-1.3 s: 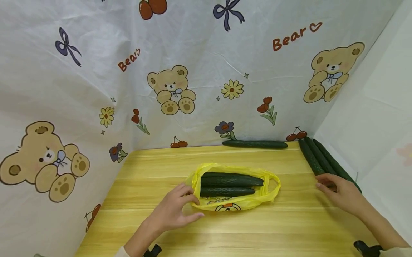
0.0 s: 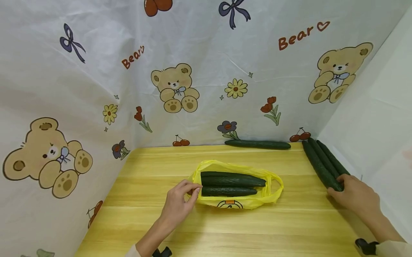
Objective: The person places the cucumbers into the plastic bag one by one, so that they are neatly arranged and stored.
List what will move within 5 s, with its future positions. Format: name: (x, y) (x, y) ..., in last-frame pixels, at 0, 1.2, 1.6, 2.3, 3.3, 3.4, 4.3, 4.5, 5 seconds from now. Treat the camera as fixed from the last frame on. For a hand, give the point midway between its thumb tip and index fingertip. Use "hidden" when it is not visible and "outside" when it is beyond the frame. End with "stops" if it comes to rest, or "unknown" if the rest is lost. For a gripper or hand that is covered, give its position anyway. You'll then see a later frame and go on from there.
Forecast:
dark green cucumber: (319, 167) (330, 159) (329, 159) (333, 159) (337, 161) (337, 161) (327, 163) (324, 164) (313, 167)
right hand: (338, 186) (348, 171) (347, 169) (353, 169) (363, 170) (363, 171) (354, 172) (347, 172) (340, 175)

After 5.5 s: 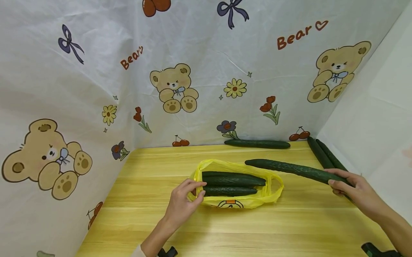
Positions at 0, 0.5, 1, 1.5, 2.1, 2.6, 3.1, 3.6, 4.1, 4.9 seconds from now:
dark green cucumber: (298, 170) (287, 174) (268, 178) (253, 181) (239, 184) (232, 185) (232, 190) (233, 193) (232, 193) (240, 196)
right hand: (330, 176) (319, 178) (298, 178) (280, 179) (261, 180) (248, 181) (249, 188) (252, 195) (253, 194) (269, 185)

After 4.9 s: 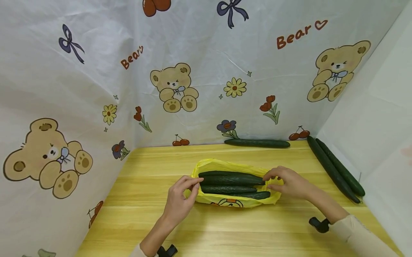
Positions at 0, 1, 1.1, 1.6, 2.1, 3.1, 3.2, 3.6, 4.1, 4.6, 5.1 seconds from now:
dark green cucumber: (332, 169) (332, 169) (332, 169) (329, 169) (326, 167) (332, 161) (333, 161) (338, 159) (334, 157) (326, 159) (311, 166)
left hand: (204, 183) (205, 185) (205, 184) (205, 184) (208, 170) (208, 162) (208, 161) stops
right hand: (269, 184) (309, 174) (317, 173) (342, 179) (341, 182) (350, 174) (353, 174) (363, 172) (362, 166) (352, 166) (338, 171)

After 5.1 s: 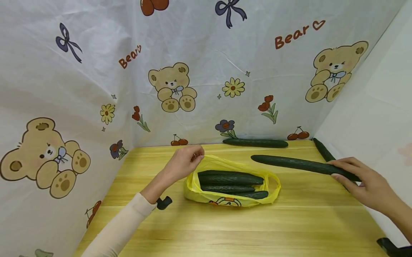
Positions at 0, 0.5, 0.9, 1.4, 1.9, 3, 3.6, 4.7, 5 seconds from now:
dark green cucumber: (307, 166) (292, 170) (274, 175) (259, 177) (244, 176) (230, 172) stops
right hand: (335, 170) (320, 174) (302, 178) (288, 177) (271, 173) (245, 170) (249, 171) (317, 164) (338, 168)

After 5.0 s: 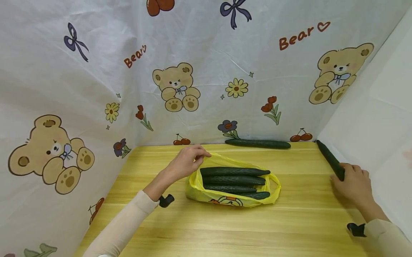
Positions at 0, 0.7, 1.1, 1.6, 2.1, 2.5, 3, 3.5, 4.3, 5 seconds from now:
dark green cucumber: (339, 169) (340, 170) (339, 170) (344, 169) (350, 168) (352, 168) (355, 166) (357, 169) (344, 167) (329, 167)
right hand: (341, 170) (350, 174) (350, 173) (354, 171) (362, 171) (365, 172) (369, 172) (371, 175) (361, 174) (348, 173)

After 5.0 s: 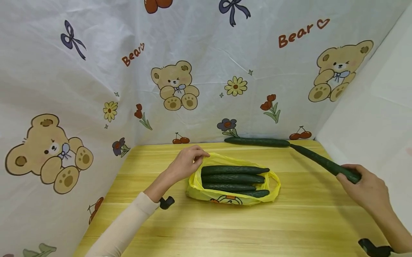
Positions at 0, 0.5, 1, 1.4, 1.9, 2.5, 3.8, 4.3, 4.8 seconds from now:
dark green cucumber: (329, 165) (314, 166) (306, 169) (298, 174) (280, 180) (255, 179) (232, 175) stops
right hand: (347, 171) (332, 172) (324, 175) (315, 179) (299, 184) (275, 181) (234, 176) (235, 173) (238, 173)

